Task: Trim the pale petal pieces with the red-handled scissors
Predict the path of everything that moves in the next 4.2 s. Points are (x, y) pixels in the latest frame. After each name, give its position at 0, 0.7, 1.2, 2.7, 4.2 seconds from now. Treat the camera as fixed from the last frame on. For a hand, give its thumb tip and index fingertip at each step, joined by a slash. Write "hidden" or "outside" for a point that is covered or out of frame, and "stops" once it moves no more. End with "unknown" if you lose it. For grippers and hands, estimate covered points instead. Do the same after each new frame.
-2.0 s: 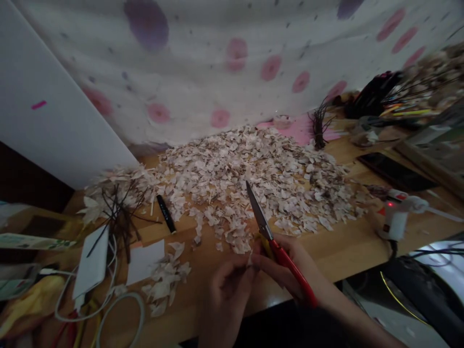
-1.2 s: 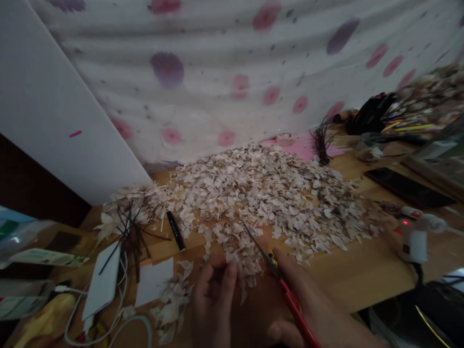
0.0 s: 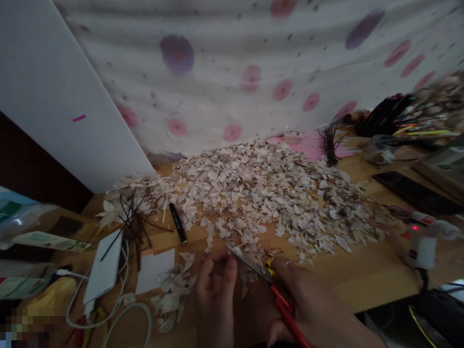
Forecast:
red-handled scissors: (271, 281) (275, 273) (264, 295) (269, 287) (271, 283)
small pale petal piece: (232, 252) (228, 251) (218, 260) (229, 259) (236, 257)
left hand: (233, 256)/(230, 255) (227, 254)/(222, 254) (219, 266)/(204, 273) (225, 264)/(205, 258) (234, 262)/(218, 252)
right hand: (257, 333)/(275, 293) (265, 312)/(270, 282) outside/(254, 284) outside/(263, 286) (260, 332)/(268, 298)

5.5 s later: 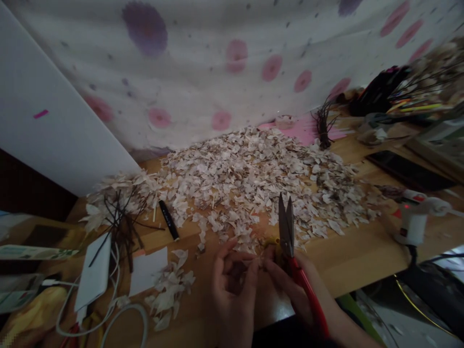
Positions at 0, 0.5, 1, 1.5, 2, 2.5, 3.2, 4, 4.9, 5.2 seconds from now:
red-handled scissors: (289, 254) (290, 247) (283, 256) (269, 271) (268, 270) (270, 273) (268, 271) (268, 277) (264, 279) (275, 258)
small pale petal piece: (260, 260) (263, 256) (252, 250) (232, 247) (233, 246) (233, 248) (228, 248) (226, 245) (221, 248) (223, 249)
left hand: (254, 260)/(235, 243) (269, 263)/(259, 253) (250, 248)/(250, 249) (231, 252)/(231, 250) (235, 251)/(236, 252) (234, 250)/(234, 250) (228, 251)/(231, 256) (227, 249)/(230, 250) (219, 252)/(227, 252) (222, 249)/(226, 255)
right hand: (259, 258)/(268, 270) (262, 252)/(270, 260) (275, 314)/(266, 249) (268, 313)/(263, 257) (258, 325)/(268, 277) (256, 314)/(269, 279) (262, 321)/(263, 267) (260, 319)/(264, 282) (256, 324)/(264, 285) (260, 280)/(266, 279)

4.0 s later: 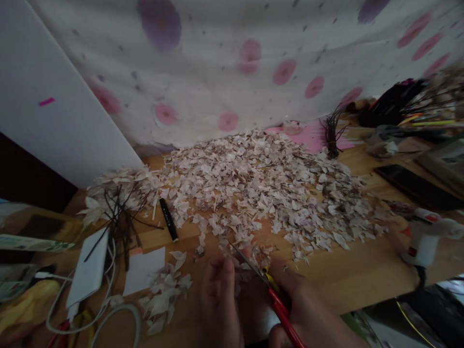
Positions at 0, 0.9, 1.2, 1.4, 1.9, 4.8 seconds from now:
red-handled scissors: (269, 288) (264, 290) (278, 270) (291, 269) (290, 257) hidden
small pale petal piece: (228, 252) (222, 255) (225, 256) (232, 258) (253, 262) hidden
left hand: (229, 257)/(231, 257) (220, 260)/(228, 259) (224, 257)/(227, 262) (228, 255)/(233, 265) (249, 257)/(249, 269) outside
right hand: (259, 333)/(264, 293) (254, 338)/(264, 296) (263, 293)/(267, 291) (264, 272)/(270, 285) (254, 264)/(269, 271) unknown

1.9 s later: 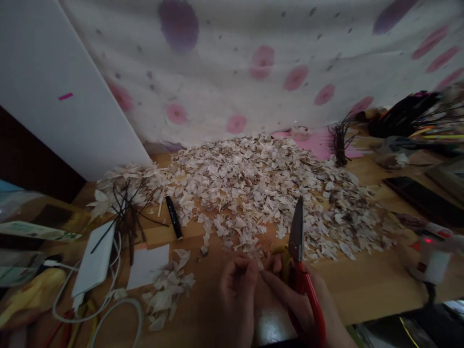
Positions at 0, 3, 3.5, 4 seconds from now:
red-handled scissors: (297, 263) hidden hidden (322, 236)
left hand: (256, 260)/(254, 272) outside outside unknown

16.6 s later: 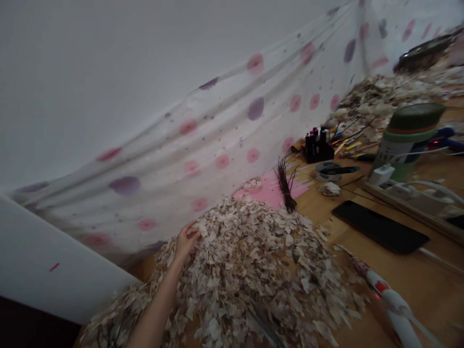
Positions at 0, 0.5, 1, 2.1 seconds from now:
broad pale petal piece: (202, 230) (199, 264) outside outside
left hand: (202, 231)/(197, 223) (195, 269)/(190, 258) outside outside

